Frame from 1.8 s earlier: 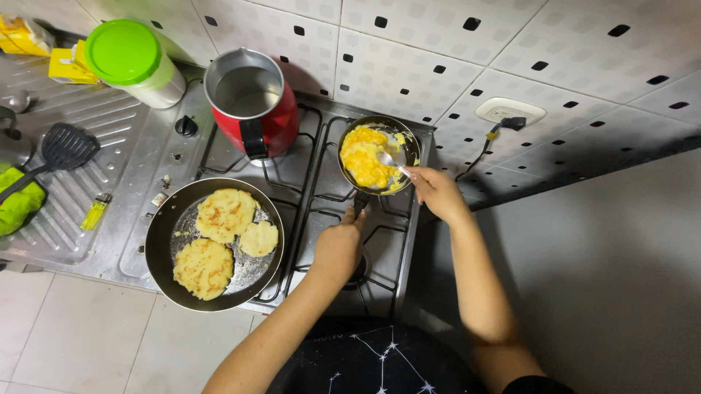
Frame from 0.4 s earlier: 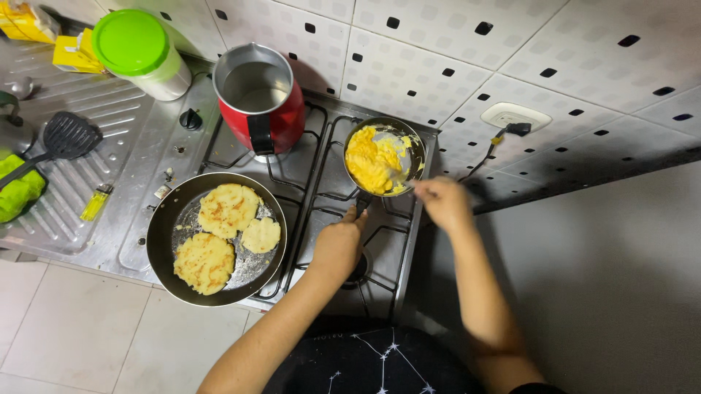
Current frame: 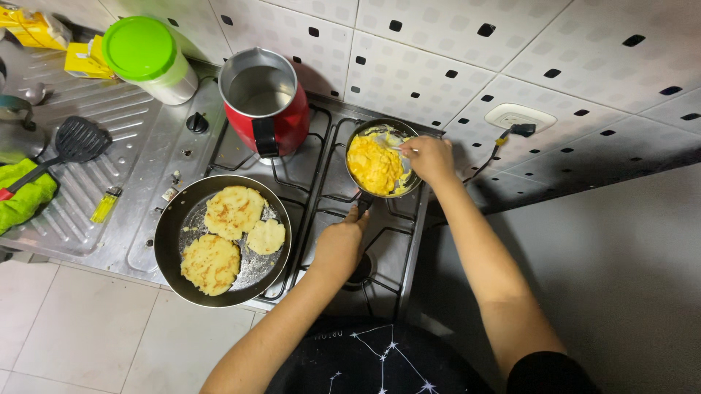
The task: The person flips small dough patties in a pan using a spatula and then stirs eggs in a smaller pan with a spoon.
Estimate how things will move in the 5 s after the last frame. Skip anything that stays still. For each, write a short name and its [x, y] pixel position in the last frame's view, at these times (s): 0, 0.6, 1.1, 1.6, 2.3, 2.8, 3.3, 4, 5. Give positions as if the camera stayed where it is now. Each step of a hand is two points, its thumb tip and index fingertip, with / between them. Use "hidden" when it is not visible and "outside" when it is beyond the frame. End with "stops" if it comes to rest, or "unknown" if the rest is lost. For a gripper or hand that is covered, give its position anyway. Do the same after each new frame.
metal fork: [394, 148] [422, 164] [417, 186] [386, 173] [435, 164] [393, 174] [419, 168] [417, 140] [407, 143]
right hand: [404, 151]/[402, 150] [436, 176]/[433, 174] [433, 183]/[429, 186] [394, 177]/[388, 176] [451, 173]/[446, 172] [402, 175]/[398, 173] [430, 172]/[427, 168] [432, 146]/[426, 144] [416, 146]/[409, 150]

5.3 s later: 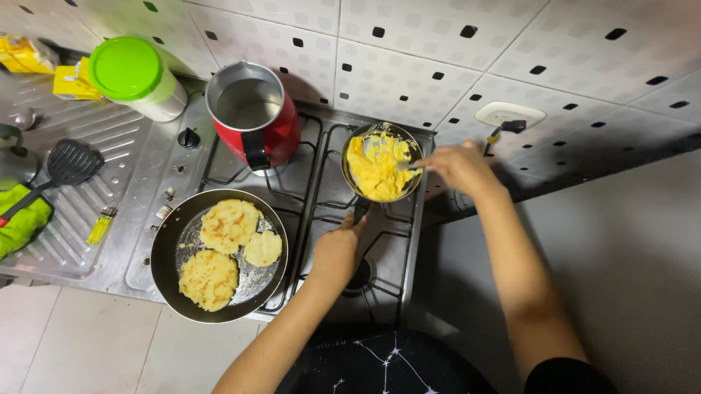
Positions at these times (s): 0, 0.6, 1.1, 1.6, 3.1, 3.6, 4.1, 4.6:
metal fork: [411, 165] [392, 161] [424, 155] [410, 179] [378, 174] [398, 159] [419, 150] [401, 170]
right hand: [426, 166]/[421, 168] [401, 153]/[400, 156] [439, 144]/[432, 151] [413, 180]/[412, 177] [389, 176]/[385, 171] [413, 170]/[405, 164] [431, 157]/[426, 153] [413, 177]/[407, 175]

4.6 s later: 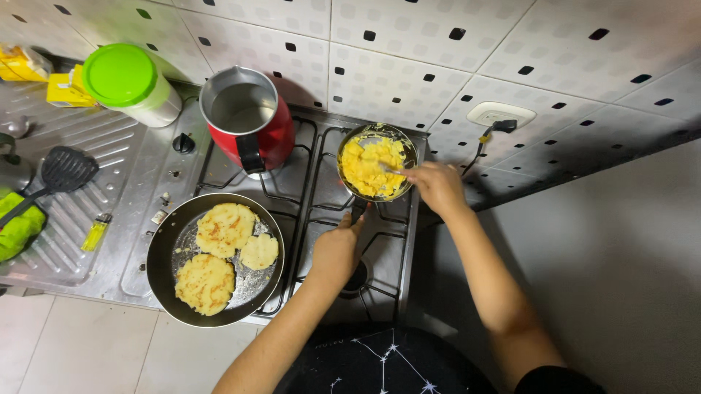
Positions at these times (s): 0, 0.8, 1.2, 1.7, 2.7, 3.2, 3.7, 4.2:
metal fork: [395, 171] [386, 186] [400, 179] [413, 180] [397, 168] [370, 161] [398, 146] [388, 148]
right hand: [407, 177]/[401, 176] [396, 203]/[391, 196] [414, 190]/[405, 187] [425, 176]/[423, 177] [409, 176]/[404, 172] [378, 174]/[374, 166] [406, 161]/[402, 156] [401, 160]/[393, 153]

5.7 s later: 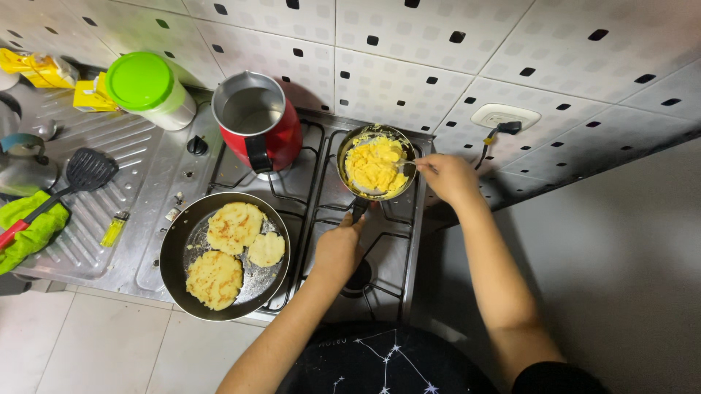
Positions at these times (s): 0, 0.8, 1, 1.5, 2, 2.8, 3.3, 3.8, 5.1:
metal fork: [409, 162] [385, 165] [406, 166] [377, 177] [392, 157] [398, 168] [406, 173] [376, 187] [416, 211]
right hand: [419, 169]/[417, 165] [393, 176]/[388, 173] [417, 174]/[411, 169] [388, 185]/[382, 179] [397, 168]/[393, 163] [398, 183]/[395, 175] [413, 194]/[409, 189] [385, 193]/[380, 188] [429, 236]/[427, 223]

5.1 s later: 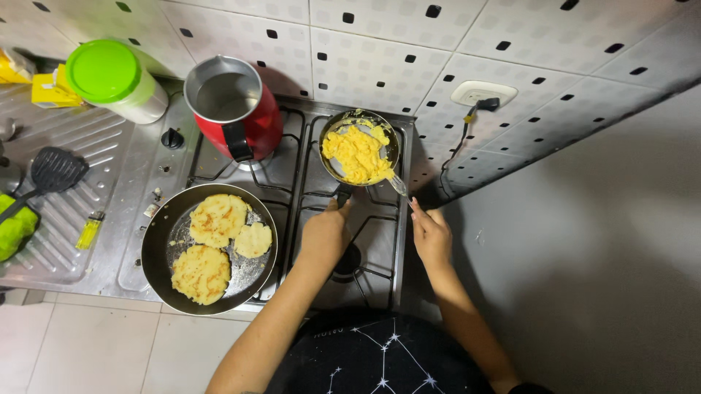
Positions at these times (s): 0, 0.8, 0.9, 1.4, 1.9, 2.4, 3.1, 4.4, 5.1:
small frying pan with scrambled eggs: [359, 148] [360, 153] [358, 152] [358, 149] [357, 148] [357, 147] [357, 147] [355, 166] [351, 238]
metal fork: [402, 190] [387, 157] [395, 153] [379, 172] [379, 174] [381, 154] [390, 134] [394, 155] [381, 218]
left hand: [340, 229]/[349, 204] [340, 234]/[350, 208] [339, 236]/[348, 208] [336, 230]/[348, 206] [339, 233]/[347, 204] [337, 230]/[348, 204] [339, 232]/[348, 204] [336, 256]/[326, 224] [317, 335]/[314, 294]
right hand: [415, 215]/[413, 202] [400, 169]/[394, 161] [406, 162]/[402, 156] [391, 179]/[385, 173] [388, 178]/[386, 173] [384, 159]/[382, 155] [397, 149]/[392, 145] [406, 172]/[405, 164] [399, 226]/[398, 224]

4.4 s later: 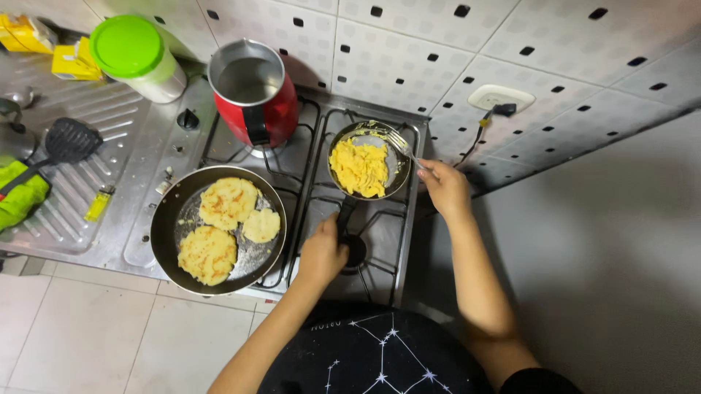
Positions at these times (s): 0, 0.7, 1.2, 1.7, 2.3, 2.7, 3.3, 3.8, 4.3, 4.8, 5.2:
small frying pan with scrambled eggs: [370, 161] [362, 227] [355, 244] [355, 246] [353, 247] [353, 245] [351, 248] [352, 248] [352, 249] [354, 248] [343, 253]
metal fork: [409, 153] [391, 214] [361, 277] [349, 285] [382, 271] [365, 280] [356, 253] [384, 251] [371, 271] [384, 286] [376, 311]
left hand: [343, 248]/[336, 216] [320, 325]/[320, 284] [297, 337]/[305, 300] [290, 337]/[299, 301] [294, 339]/[300, 304] [295, 339]/[305, 304] [299, 348]/[308, 309] [300, 347]/[308, 309] [300, 348]/[308, 310] [316, 348]/[308, 309] [275, 362]/[275, 327]
right hand: [419, 171]/[418, 163] [409, 224]/[408, 221] [363, 284]/[366, 278] [355, 297]/[356, 293] [389, 290]/[391, 284] [372, 304]/[370, 295] [366, 263]/[362, 257] [385, 262]/[384, 254] [384, 290]/[384, 282] [393, 318]/[389, 303] [384, 357]/[379, 343]

